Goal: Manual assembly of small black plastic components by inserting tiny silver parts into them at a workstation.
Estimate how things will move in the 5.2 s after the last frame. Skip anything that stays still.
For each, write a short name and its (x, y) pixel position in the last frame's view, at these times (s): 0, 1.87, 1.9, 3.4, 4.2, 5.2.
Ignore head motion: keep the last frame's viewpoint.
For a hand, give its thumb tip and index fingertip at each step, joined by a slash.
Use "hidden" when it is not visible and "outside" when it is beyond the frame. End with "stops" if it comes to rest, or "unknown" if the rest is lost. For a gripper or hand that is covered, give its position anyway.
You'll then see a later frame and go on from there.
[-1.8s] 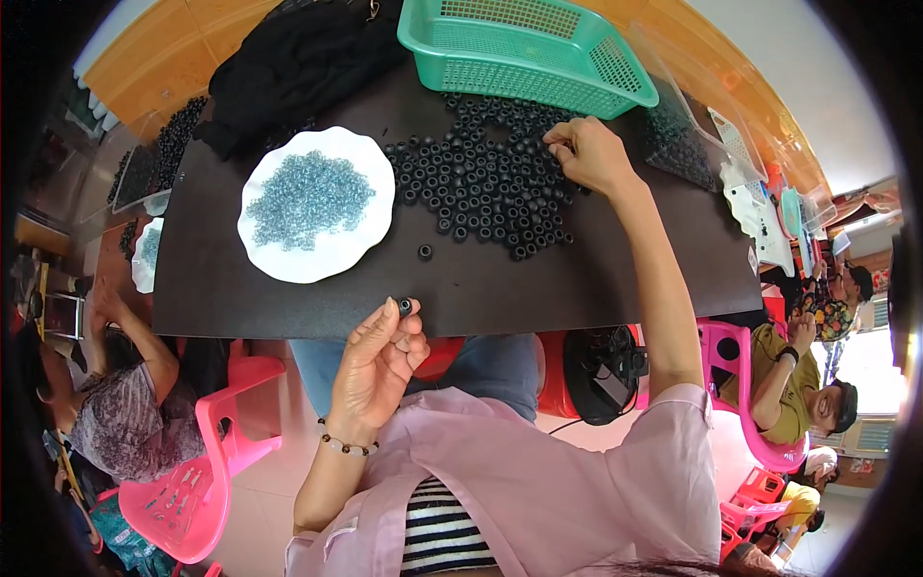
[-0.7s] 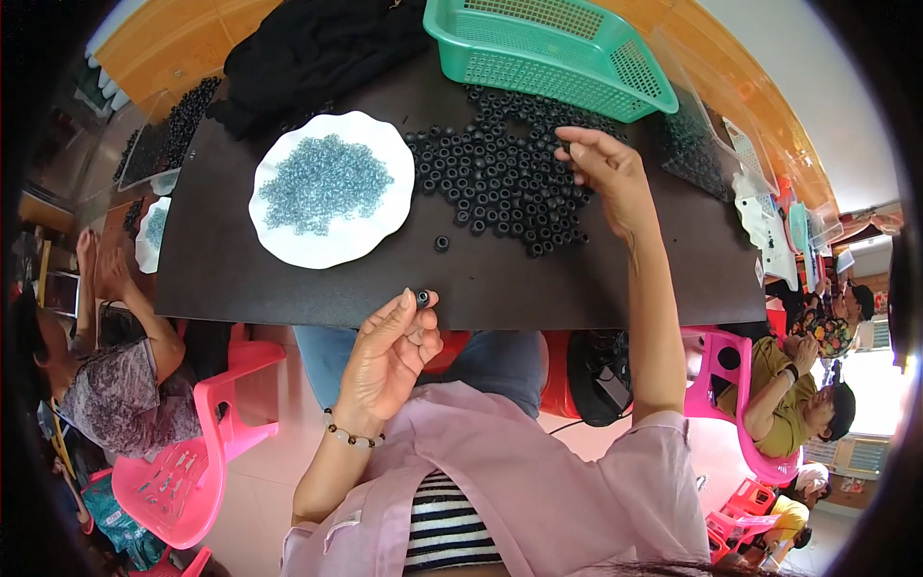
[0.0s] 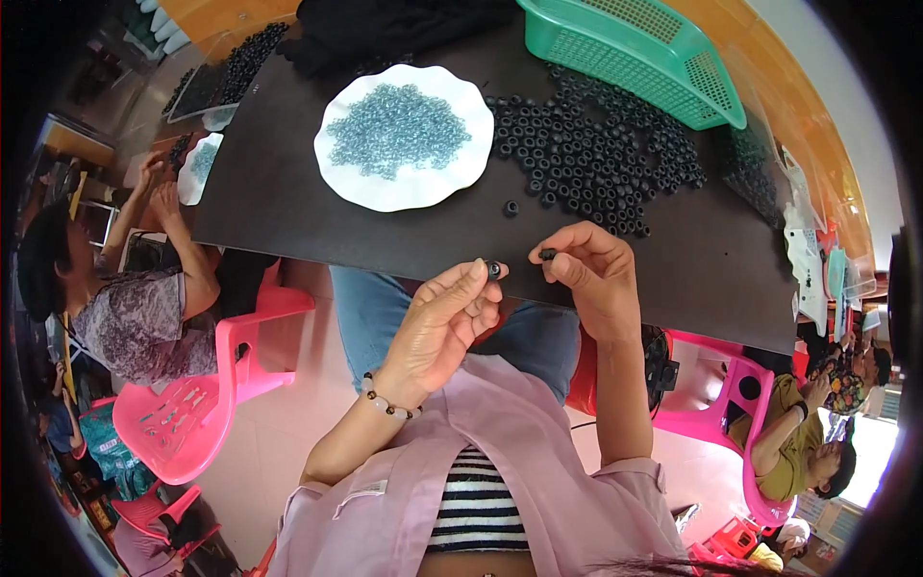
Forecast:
black plastic ring piece: (493, 268) (502, 304) (503, 305) (502, 321) (524, 297) (525, 283)
black plastic cap piece: (548, 254) (510, 302) (511, 305) (507, 319) (528, 297) (529, 284)
left hand: (473, 266)/(498, 270) (492, 304)/(501, 295) (494, 305)/(503, 298) (494, 313)/(496, 321) (507, 291)/(517, 302) (508, 278)/(513, 292)
right hand: (552, 260)/(549, 242) (511, 317)/(513, 290) (510, 313)/(509, 284) (504, 345)/(489, 299) (526, 331)/(511, 279) (537, 296)/(529, 271)

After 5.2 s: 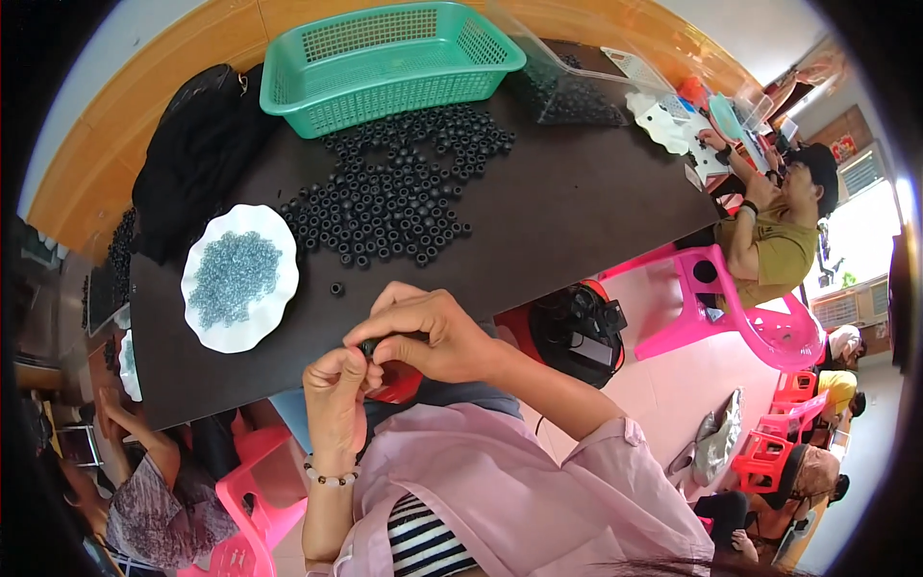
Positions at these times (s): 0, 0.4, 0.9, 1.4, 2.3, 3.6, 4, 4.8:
black plastic ring piece: hidden hidden hidden hidden (465, 225) (386, 349) (376, 354) (369, 359)
left hand: (353, 351)/(370, 357) (305, 340)/(325, 340) (314, 344)/(335, 342) (321, 350)/(344, 348) (321, 351)/(344, 349) (364, 355)/(393, 356) (355, 359)/(382, 356) (350, 362)/(384, 354)
right hand: (381, 352)/(357, 340) (575, 44)/(576, 32) (578, 44)/(569, 42) (444, 192)/(435, 184) (484, 229)/(478, 213) (391, 354)/(377, 340) (384, 363)/(377, 345) (375, 370)/(364, 353)

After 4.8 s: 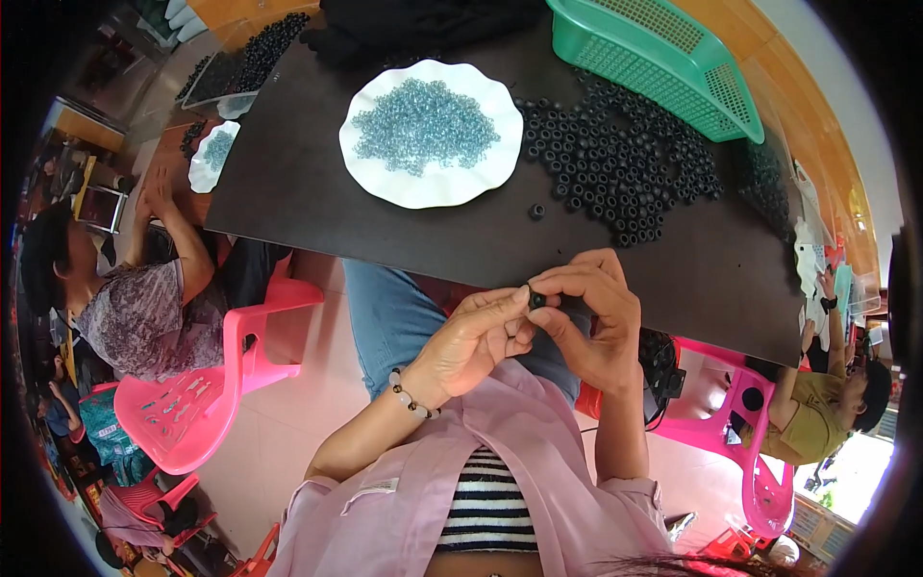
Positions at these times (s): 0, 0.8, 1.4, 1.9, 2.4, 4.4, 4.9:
black plastic ring piece: (535, 299) (492, 273) (459, 247) (468, 251) stops
left hand: (515, 290)/(546, 301) (478, 270)/(501, 272) (441, 247)/(472, 244) (452, 250)/(479, 250) stops
right hand: (538, 313)/(544, 292) (544, 283)/(545, 250) (530, 136)/(523, 125) (492, 91)/(483, 85) stops

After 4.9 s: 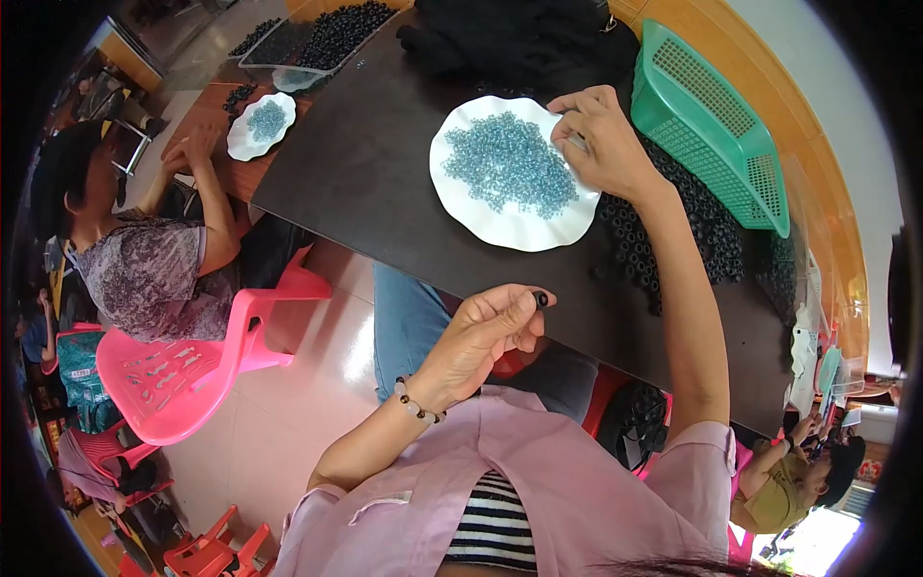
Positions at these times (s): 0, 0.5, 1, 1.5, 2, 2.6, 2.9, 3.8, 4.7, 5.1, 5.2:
black plastic ring piece: (539, 299) (539, 298) (540, 298) (555, 283) (570, 312) (556, 317) (562, 317) stops
tiny translucent silver insert: hidden hidden hidden (584, 257) (590, 309) (571, 315) (563, 317) stops
black plastic cap piece: hidden hidden hidden hidden hidden hidden hidden hidden hidden (623, 170) (645, 180)
left hand: (526, 293)/(548, 301) (527, 293)/(549, 300) (526, 293)/(549, 298) (537, 287)/(559, 279) (555, 316)/(575, 302) (544, 320)/(560, 314) (548, 319)/(567, 315) (547, 308)/(566, 315) (548, 316)/(567, 318) stops
right hand: (570, 143)/(566, 137) (566, 147)/(560, 140) (575, 137)/(573, 133) (601, 249)/(610, 247) (608, 305)/(614, 306) (591, 336)/(587, 327) (591, 335)/(592, 326) (636, 184)/(630, 175) (619, 184)/(617, 181) (633, 181)/(634, 174) (648, 192)/(649, 184)

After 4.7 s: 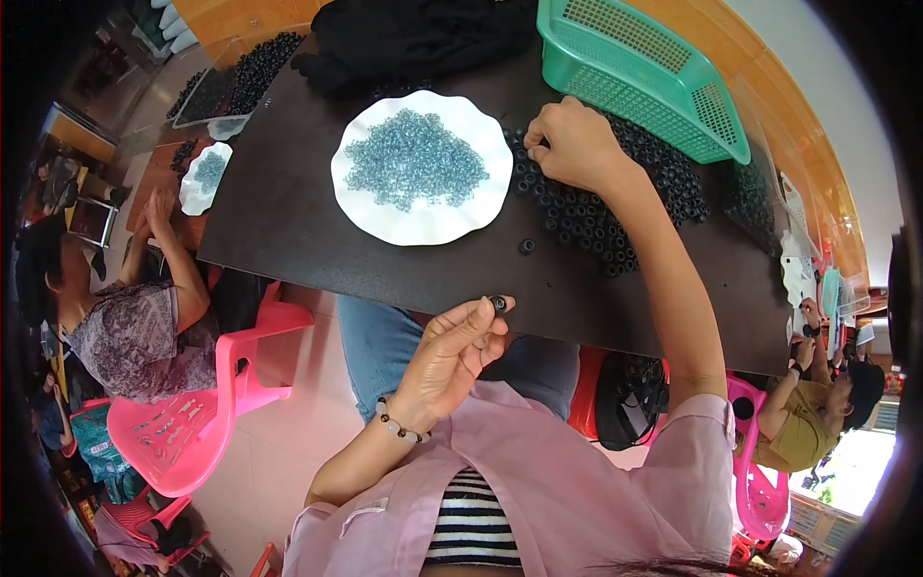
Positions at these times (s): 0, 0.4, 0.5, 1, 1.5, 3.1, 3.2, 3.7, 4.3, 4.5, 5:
black plastic ring piece: (498, 303) (500, 305) (499, 306) (521, 313) (523, 318) (522, 327) (522, 327) (527, 344) (527, 348) (526, 353) (534, 343)
tiny translucent silver insert: (499, 303) (501, 305) (501, 306) (523, 313) (524, 317) hidden hidden hidden hidden hidden hidden
black plastic cap piece: hidden (541, 135) (564, 139) (560, 294) (546, 310) (531, 325) (530, 326) (534, 344) (531, 346) (530, 352) (539, 343)
left hand: (480, 304)/(503, 302) (482, 306)/(504, 302) (483, 307)/(504, 303) (504, 314)/(525, 310) (505, 318)/(523, 317) (507, 328)/(520, 319) (508, 327)/(520, 320) (514, 341)/(524, 340) (513, 343)/(522, 349) (512, 349)/(521, 357) (523, 384)/(526, 384)
right hand: (543, 151)/(541, 148) (554, 144)/(554, 136) (569, 150)/(570, 142) (568, 294)/(556, 277) (556, 311)/(551, 298) (531, 341)/(540, 318) (529, 342)/(539, 321) (537, 362)/(518, 321) (537, 366)/(514, 329) (530, 363)/(513, 337) (531, 406)/(516, 374)

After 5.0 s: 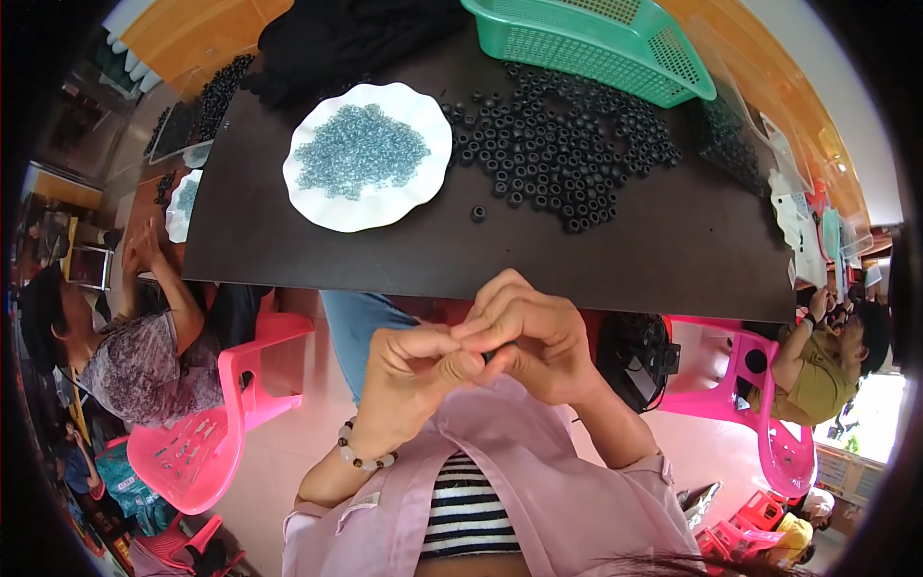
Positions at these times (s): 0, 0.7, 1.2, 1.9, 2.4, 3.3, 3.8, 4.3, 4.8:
black plastic ring piece: (491, 309) (501, 293) (547, 261) hidden hidden hidden hidden hidden hidden
black plastic cap piece: (496, 308) (507, 293) (549, 261) hidden hidden hidden hidden hidden hidden
black plastic ring piece: hidden hidden hidden hidden hidden (615, 224) (534, 286) (500, 298) (498, 302)
left hand: (478, 352)/(487, 352) (482, 292)/(500, 289) (482, 285)/(503, 280) (478, 289)/(498, 281) (481, 292)/(500, 285) (493, 293)/(515, 287) (494, 287)/(521, 291) (492, 305)/(500, 290) (477, 297)/(501, 301)
right hand: (486, 372)/(470, 342) (504, 326)/(496, 271) (550, 272)/(547, 245) (757, 100)/(762, 100) (644, 162)/(642, 149) (622, 230)/(616, 216) (542, 297)/(536, 274) (519, 306)/(515, 289) (505, 315)/(510, 283)

